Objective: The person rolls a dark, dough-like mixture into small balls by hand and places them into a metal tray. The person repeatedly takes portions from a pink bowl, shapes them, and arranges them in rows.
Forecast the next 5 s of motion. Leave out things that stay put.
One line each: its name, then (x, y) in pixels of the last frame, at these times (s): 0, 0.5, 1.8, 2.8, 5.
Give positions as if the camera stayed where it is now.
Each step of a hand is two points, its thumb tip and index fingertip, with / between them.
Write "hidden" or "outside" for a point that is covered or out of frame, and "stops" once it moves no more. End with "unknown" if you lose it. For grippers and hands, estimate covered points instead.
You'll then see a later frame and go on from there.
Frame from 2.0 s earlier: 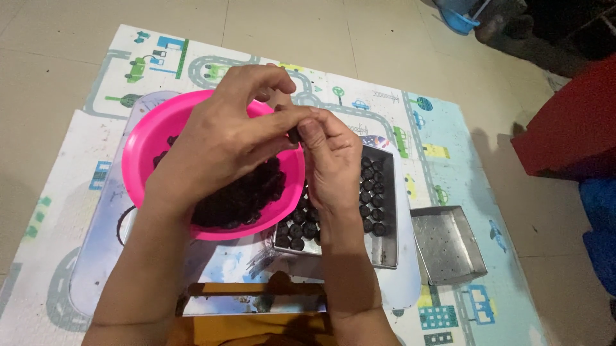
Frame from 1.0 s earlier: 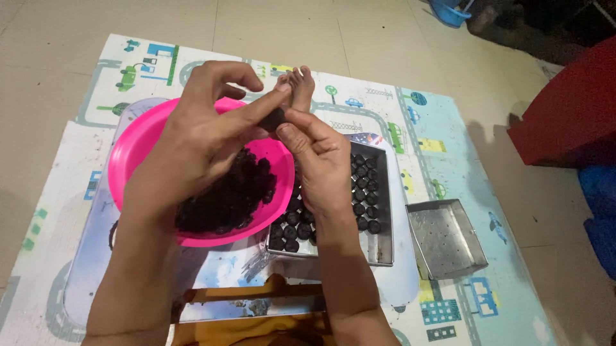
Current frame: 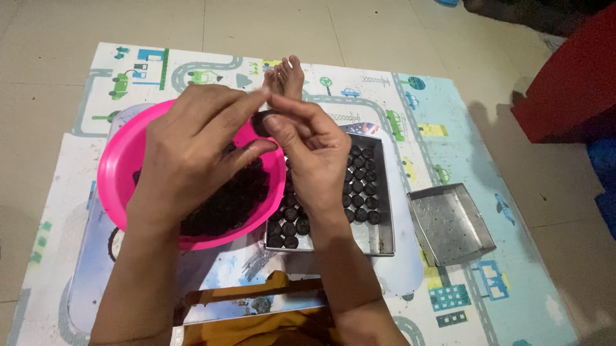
small dark dough ball: (264, 123) (264, 115) (257, 120) (263, 119) (267, 111)
left hand: (277, 135)/(260, 88) (266, 107)/(263, 83) (264, 115)/(264, 86) (261, 113)/(258, 88) unknown
right hand: (270, 122)/(274, 101) (269, 118)/(276, 100) (267, 124)/(271, 118) (275, 120)/(278, 108) (267, 116)/(273, 97)

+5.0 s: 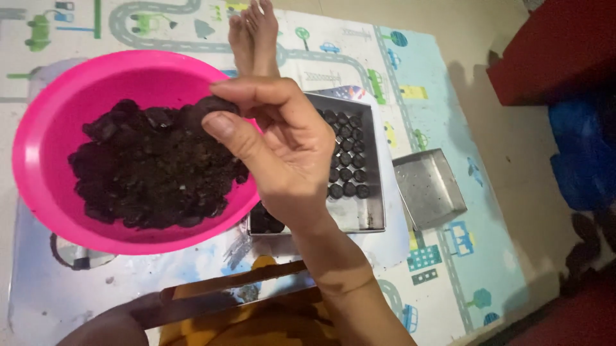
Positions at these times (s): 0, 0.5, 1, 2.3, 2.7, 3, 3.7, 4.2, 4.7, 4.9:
small dark dough ball: (214, 112) (182, 109) (206, 100) (209, 112) (225, 127) (216, 116) (273, 205) (286, 225) (278, 234) (278, 234)
right hand: (214, 120)/(222, 91) (191, 120)/(200, 90) (220, 110)/(226, 70) (223, 118)/(233, 90) (232, 113)/(235, 91) (221, 121)/(228, 78) (294, 215)/(295, 211) (292, 223)/(295, 226) (179, 210)/(149, 156) (189, 228)/(141, 172)

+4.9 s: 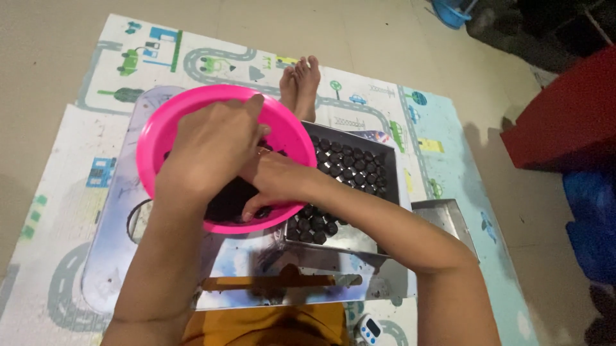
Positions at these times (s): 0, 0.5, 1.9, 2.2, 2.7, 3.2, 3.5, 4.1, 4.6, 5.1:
left hand: (261, 130)/(251, 113) (259, 130)/(257, 103) (270, 140)/(271, 101) (268, 142)/(269, 111) (241, 115)/(249, 80) (265, 124)/(260, 93) (271, 133)/(259, 91) (267, 141)/(252, 109) (271, 137)/(259, 111) (271, 136)/(257, 108)
right hand: (246, 222)/(220, 170) (245, 212)/(245, 182) (221, 176)/(224, 160) (210, 167)/(215, 157) (249, 120)/(247, 131) (239, 146)/(240, 142) (232, 151)/(235, 161) (230, 181)/(218, 175) (217, 173)/(207, 161) (223, 185)/(203, 172)

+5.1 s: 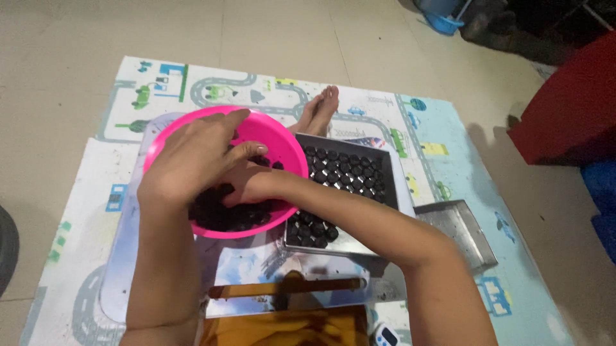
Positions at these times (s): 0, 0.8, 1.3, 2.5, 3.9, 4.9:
large dark dough lump: hidden hidden (255, 165) (250, 169) (231, 149) (214, 130)
left hand: (259, 150)/(246, 126) (236, 135)/(229, 122) (248, 138)/(248, 114) (242, 144)/(232, 104) (238, 130)/(227, 112) (218, 141)/(217, 134)
right hand: (225, 201)/(206, 191) (214, 180)/(214, 183) (241, 126)/(231, 143) (234, 158)/(237, 157) (246, 131)/(262, 169) (246, 169)/(220, 117)

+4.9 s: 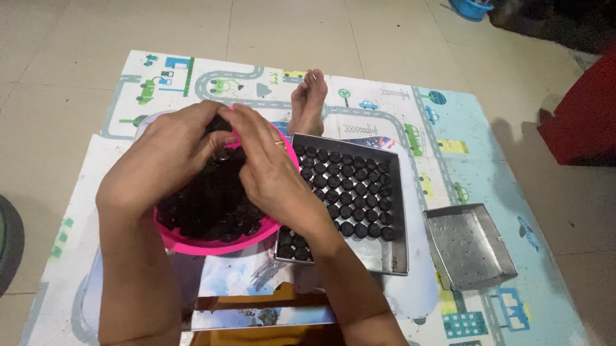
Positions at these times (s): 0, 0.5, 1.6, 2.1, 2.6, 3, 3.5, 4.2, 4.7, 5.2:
large dark dough lump: (218, 126) (220, 146) (233, 198) (244, 222) (227, 199) (239, 168) (256, 161) (258, 156) (243, 164) (239, 159)
left hand: (223, 137)/(222, 129) (244, 157)/(230, 136) (251, 214)/(249, 185) (278, 254)/(271, 198) (243, 212)/(250, 174) (243, 170)/(248, 152) (272, 170)/(257, 154) (257, 161)/(260, 124) (262, 169)/(259, 149) (262, 169)/(248, 145)
right hand: (252, 167)/(223, 113) (229, 153)/(228, 131) (239, 251)/(244, 211) unknown

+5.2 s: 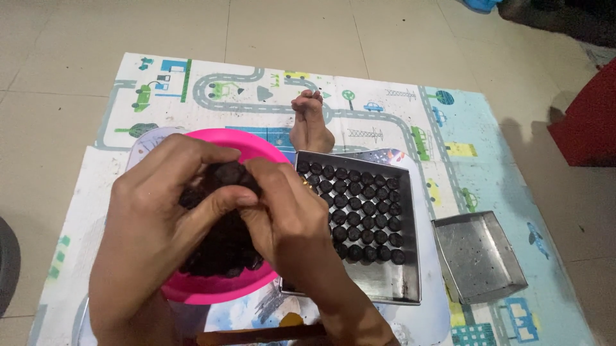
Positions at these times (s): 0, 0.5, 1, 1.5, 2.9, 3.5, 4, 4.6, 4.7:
large dark dough lump: (223, 180) (218, 182) (187, 169) (209, 173) (189, 173) (218, 166) (217, 171) (206, 173) (203, 171)
left hand: (249, 191)/(233, 163) (238, 183)/(238, 174) (203, 158)/(220, 147) (236, 174)/(228, 160) (219, 159)/(213, 158) (235, 167)/(231, 132) (242, 165)/(246, 158) (232, 160)/(243, 142) (228, 157)/(239, 139)
right hand: (241, 192)/(246, 173) (245, 198)/(246, 184) (266, 173)/(255, 168) (246, 185)/(243, 172) (259, 171)/(240, 158) (245, 174)/(240, 153) (250, 177)/(242, 173) (262, 159)/(245, 140) (263, 158)/(242, 138)

